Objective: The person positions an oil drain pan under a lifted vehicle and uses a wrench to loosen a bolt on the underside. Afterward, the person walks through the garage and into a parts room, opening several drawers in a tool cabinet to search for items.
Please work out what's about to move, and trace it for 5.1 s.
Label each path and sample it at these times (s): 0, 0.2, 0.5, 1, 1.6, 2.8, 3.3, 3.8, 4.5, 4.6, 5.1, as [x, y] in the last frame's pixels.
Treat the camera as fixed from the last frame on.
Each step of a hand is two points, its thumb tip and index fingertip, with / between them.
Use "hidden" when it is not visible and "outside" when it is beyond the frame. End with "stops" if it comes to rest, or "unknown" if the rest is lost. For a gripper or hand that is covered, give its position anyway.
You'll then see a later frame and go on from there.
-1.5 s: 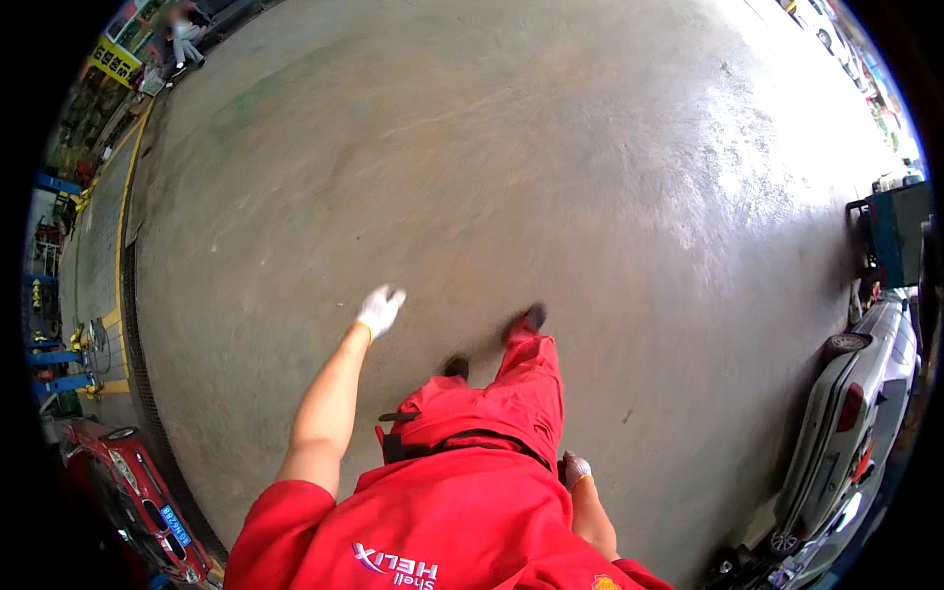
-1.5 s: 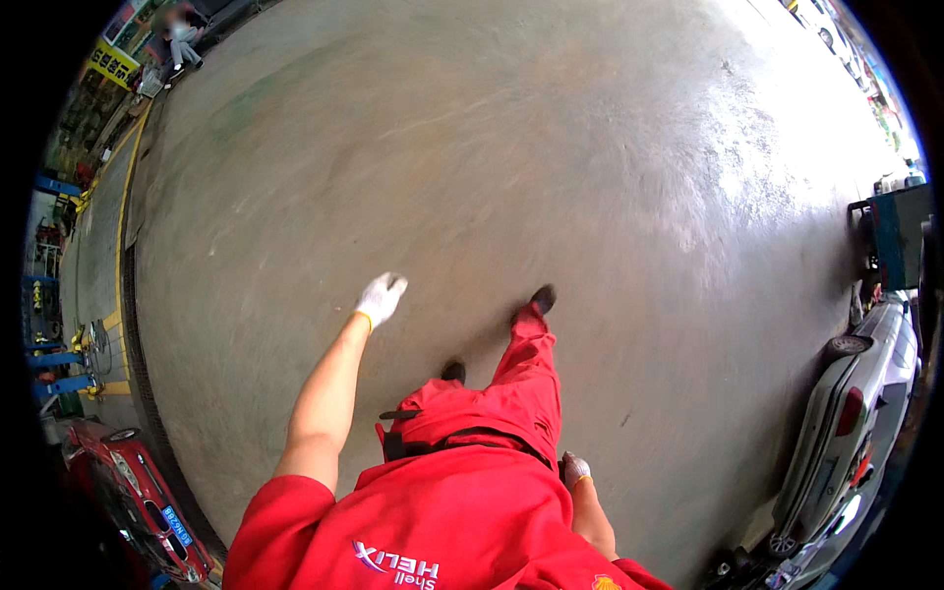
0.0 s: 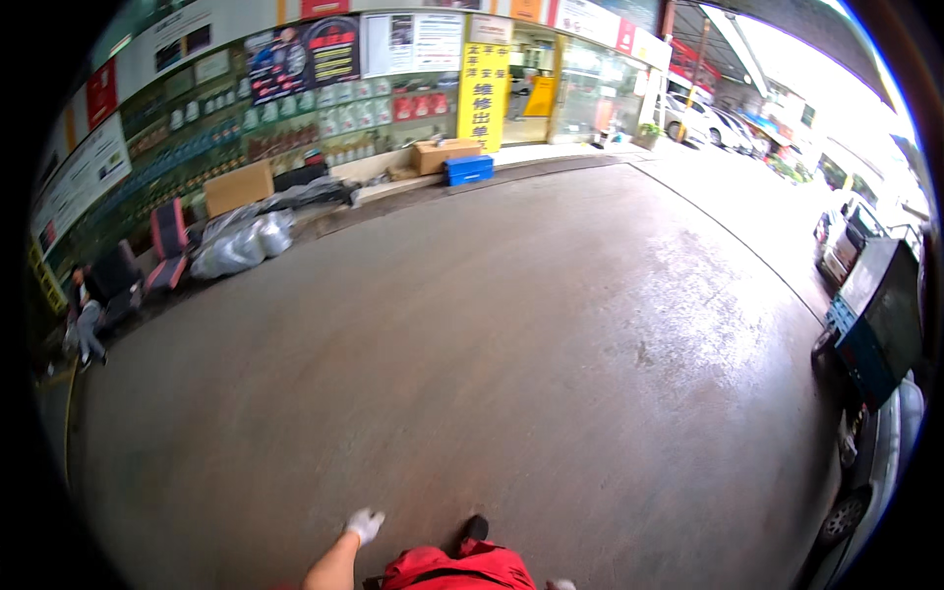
dirty white work glove: [364, 525] [376, 518] [426, 389] [486, 242] [502, 251] [511, 171] [512, 130] [518, 132] [531, 112] [532, 112] [524, 114]
left hand: [377, 515]/[365, 512] [395, 508]/[380, 512] [430, 414]/[416, 423] [499, 240]/[493, 247] [508, 246]/[506, 254] [517, 170]/[514, 174] [516, 128]/[513, 132] [521, 131]/[519, 135] [532, 110]/[529, 112] [530, 112]/[528, 111] [522, 108]/[523, 109]
right hand: [532, 581]/[536, 579] [536, 448]/[534, 452] [535, 346]/[535, 354] [581, 369]/[585, 375] [572, 202]/[571, 205] [545, 140]/[544, 143] [565, 158]/[567, 161] [550, 127]/[550, 129] [529, 107]/[528, 110] [527, 108]/[528, 111] [517, 111]/[518, 114]

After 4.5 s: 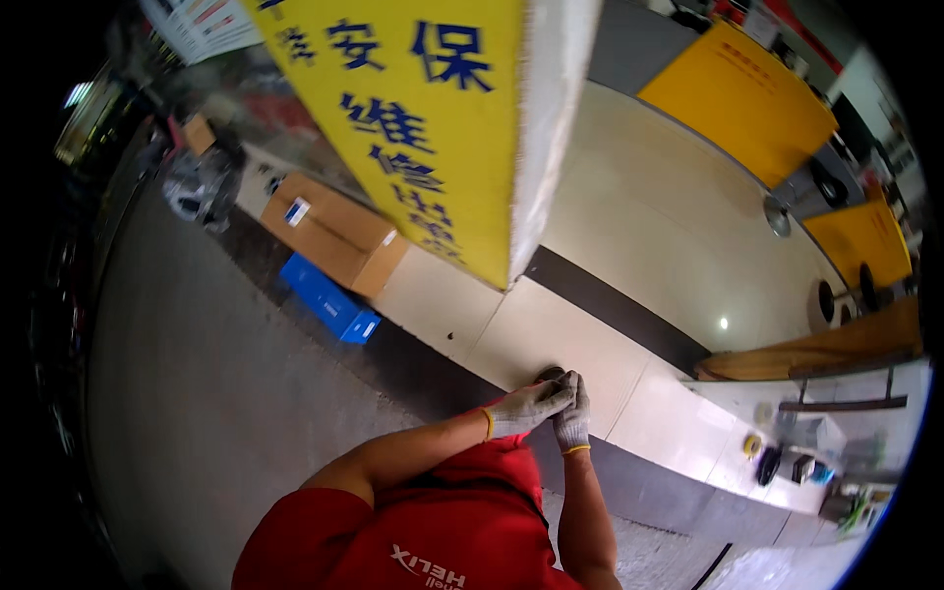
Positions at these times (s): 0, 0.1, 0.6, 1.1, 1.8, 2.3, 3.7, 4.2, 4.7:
small blue and white parts box: [297, 211] [297, 211] [297, 211] [297, 211] [300, 223] [375, 312] [640, 172] [580, 114] [501, 56]
dirty white work glove: [528, 407] [508, 419] [450, 389] hidden hidden [456, 440] hidden [705, 156] [583, 40]
left hand: [557, 401]/[554, 386] [530, 397]/[532, 384] [444, 372]/[467, 375] [309, 280]/[308, 286] [304, 241]/[293, 235] [372, 326]/[369, 320] [635, 176]/[615, 170] [577, 120]/[561, 123] [526, 91]/[513, 100]
right hand: [571, 377]/[559, 378] [545, 377]/[537, 384] [503, 329]/[494, 343] [544, 450]/[543, 466] [481, 460]/[495, 484] [487, 423]/[484, 441] [714, 328]/[692, 331] [705, 148]/[702, 155] [581, 36]/[583, 43]

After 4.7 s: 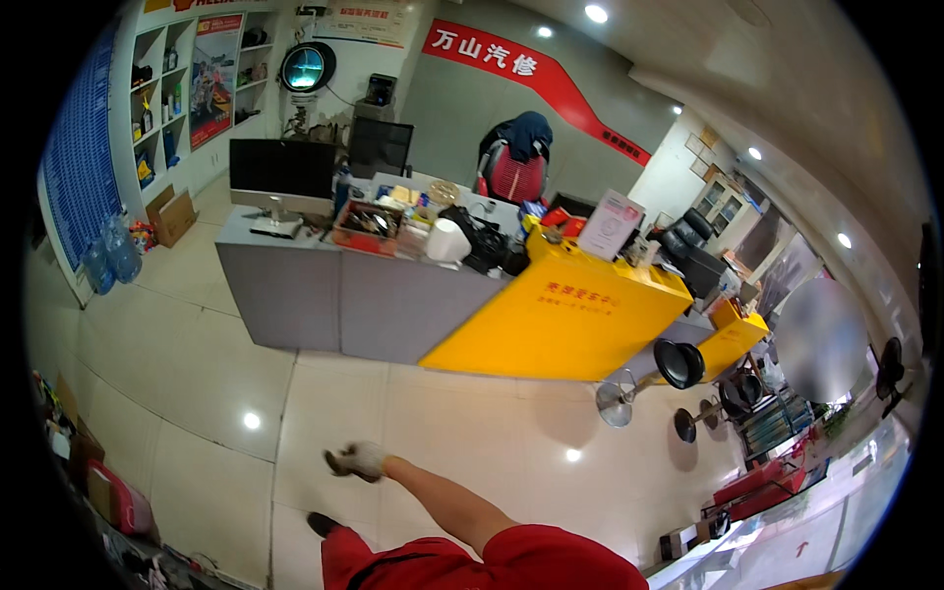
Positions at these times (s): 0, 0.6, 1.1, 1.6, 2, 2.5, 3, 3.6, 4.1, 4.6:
small blue and white parts box: [245, 549] [125, 424] [155, 443] [38, 322] [53, 359] hidden hidden hidden hidden hidden
dirty white work glove: [341, 463] [172, 337] [117, 265] [86, 264] [70, 264] [57, 275] [45, 271] hidden hidden hidden
left hand: [304, 576]/[292, 578] [134, 435]/[129, 448] [154, 445]/[158, 460] [43, 330]/[42, 346] [55, 360]/[59, 377] unknown
right hand: [335, 462]/[341, 462] [300, 412]/[308, 418] [112, 254]/[116, 260] [124, 289]/[131, 294] [67, 263]/[70, 265] [58, 269]/[58, 270] [46, 267]/[47, 269] unknown

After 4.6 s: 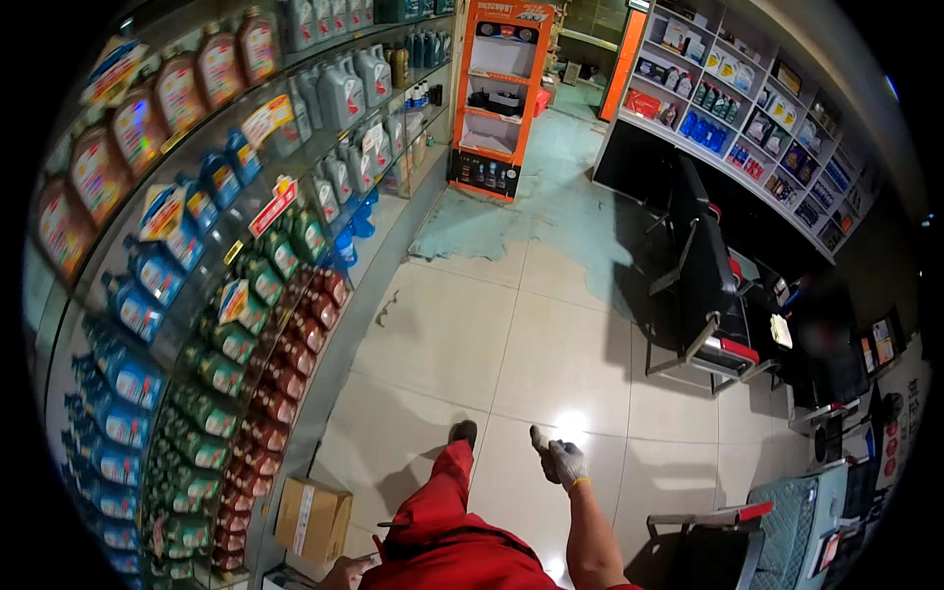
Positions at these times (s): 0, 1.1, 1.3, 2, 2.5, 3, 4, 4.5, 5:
small blue and white parts box: hidden hidden hidden [549, 125] [541, 122] [561, 83] [624, 94] [668, 103] [684, 107]
dirty white work glove: [544, 453] [601, 192] [603, 209] [614, 155] [598, 114] [600, 112] [634, 122] [671, 132] [686, 132]
left hand: [371, 545]/[368, 551] [495, 238]/[486, 252] [512, 192]/[503, 200] [552, 123]/[542, 127] [541, 119]/[537, 123] [560, 81]/[557, 83] [624, 92]/[620, 93] [665, 99]/[663, 102] [682, 104]/[682, 107]
right hand: [553, 442]/[553, 451] [600, 193]/[596, 191] [604, 204]/[602, 208] [617, 153]/[617, 156] [602, 111]/[602, 115] [604, 113]/[603, 114] [637, 121]/[637, 125] [674, 132]/[673, 133] [691, 133]/[690, 134]

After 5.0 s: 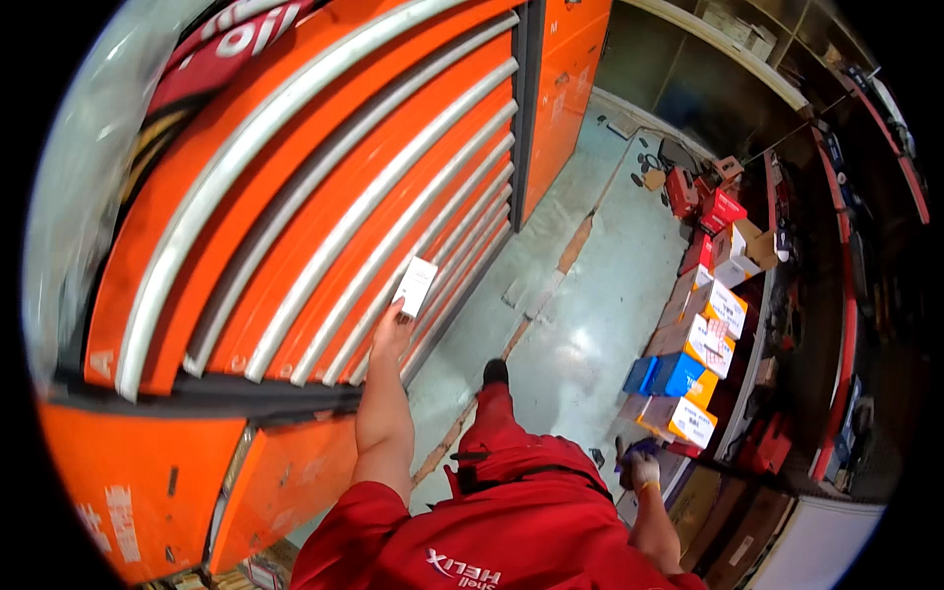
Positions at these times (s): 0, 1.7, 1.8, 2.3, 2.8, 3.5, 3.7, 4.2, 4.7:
small blue and white parts box: [415, 286] [443, 236] [420, 211] [429, 197] [430, 201] [422, 185] [413, 190] [423, 197] [434, 215]
dirty white work glove: [622, 463] [658, 316] [653, 318] [654, 319] [647, 308] [662, 312] [665, 314] [671, 329] [665, 301]
orange cabinet drawer C: [369, 202] [369, 202] [369, 202] [395, 192] [397, 198] [404, 194] [401, 196] [381, 187] [386, 188]
orange cabinet drawer D: [400, 226] [400, 226] [400, 226] [400, 226] [400, 226] [400, 226] [400, 226] [400, 226] [427, 222]
orange cabinet drawer E: [420, 246] [446, 233] [447, 223] stops
left hand: [401, 298]/[406, 296] [410, 241]/[410, 236] [391, 216]/[393, 209] [400, 197]/[397, 197] [405, 204]/[399, 208] [400, 189]/[394, 197] [389, 190]/[387, 194] [403, 196]/[403, 199] [409, 220]/[412, 219]
right hand: [639, 451]/[637, 453] [660, 301]/[659, 313] [654, 305]/[655, 314] [652, 310]/[653, 314] [646, 301]/[649, 307] [662, 301]/[660, 305] [668, 302]/[668, 309] [673, 315]/[673, 322] [668, 289]/[667, 295]

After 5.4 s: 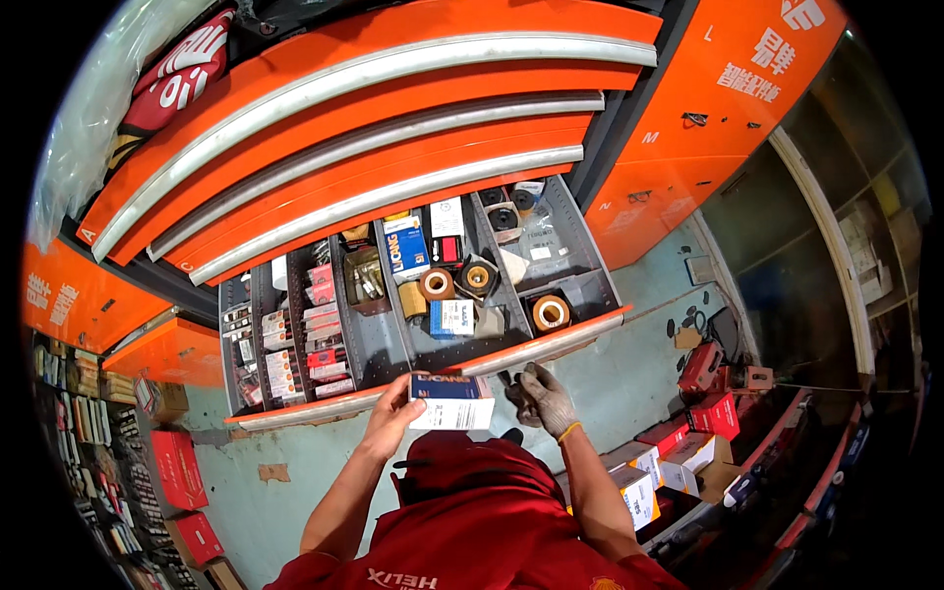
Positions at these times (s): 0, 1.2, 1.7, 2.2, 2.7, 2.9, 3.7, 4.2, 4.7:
small blue and white parts box: [451, 401] [541, 237] [541, 237] [550, 239] [546, 256] [537, 263] [537, 263] [537, 263] hidden
dirty white work glove: [518, 398] [512, 408] [501, 394] [510, 418] [511, 421] [511, 422] [507, 418] [488, 342] [510, 388]
orange cabinet drawer D: [440, 378] [438, 401] [439, 382] [448, 419] [447, 421] [447, 422] [451, 416] [429, 332] [400, 240]
left hand: [423, 400]/[424, 374] [465, 433]/[464, 417] [507, 329]/[503, 308] [568, 261]/[564, 228] [557, 294]/[559, 282] [541, 295]/[546, 280] [459, 302]/[454, 260] [478, 397]/[482, 386] [359, 304]/[377, 310]
right hand: [529, 374]/[525, 371] [528, 369]/[522, 375] [518, 355]/[510, 360] [527, 384]/[523, 391] [527, 386]/[523, 389] [527, 387]/[522, 388] [525, 384]/[520, 388] [502, 299]/[500, 310] [516, 356]/[515, 369]

